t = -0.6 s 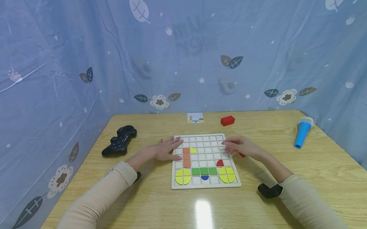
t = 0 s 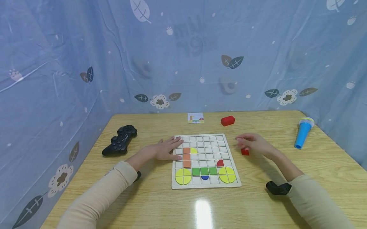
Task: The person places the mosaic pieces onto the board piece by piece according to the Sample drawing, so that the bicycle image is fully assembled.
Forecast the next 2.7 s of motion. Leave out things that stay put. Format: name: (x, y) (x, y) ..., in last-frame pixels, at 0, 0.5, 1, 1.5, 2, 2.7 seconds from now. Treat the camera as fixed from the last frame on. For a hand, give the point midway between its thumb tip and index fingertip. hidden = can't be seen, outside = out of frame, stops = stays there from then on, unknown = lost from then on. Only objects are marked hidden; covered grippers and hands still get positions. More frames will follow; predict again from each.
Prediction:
red square mosaic tile: (245, 152) (245, 153) (244, 152) (249, 148) (239, 154) (229, 162)
right hand: (239, 140) (244, 145) (244, 152) (248, 151) (240, 153) (230, 160)

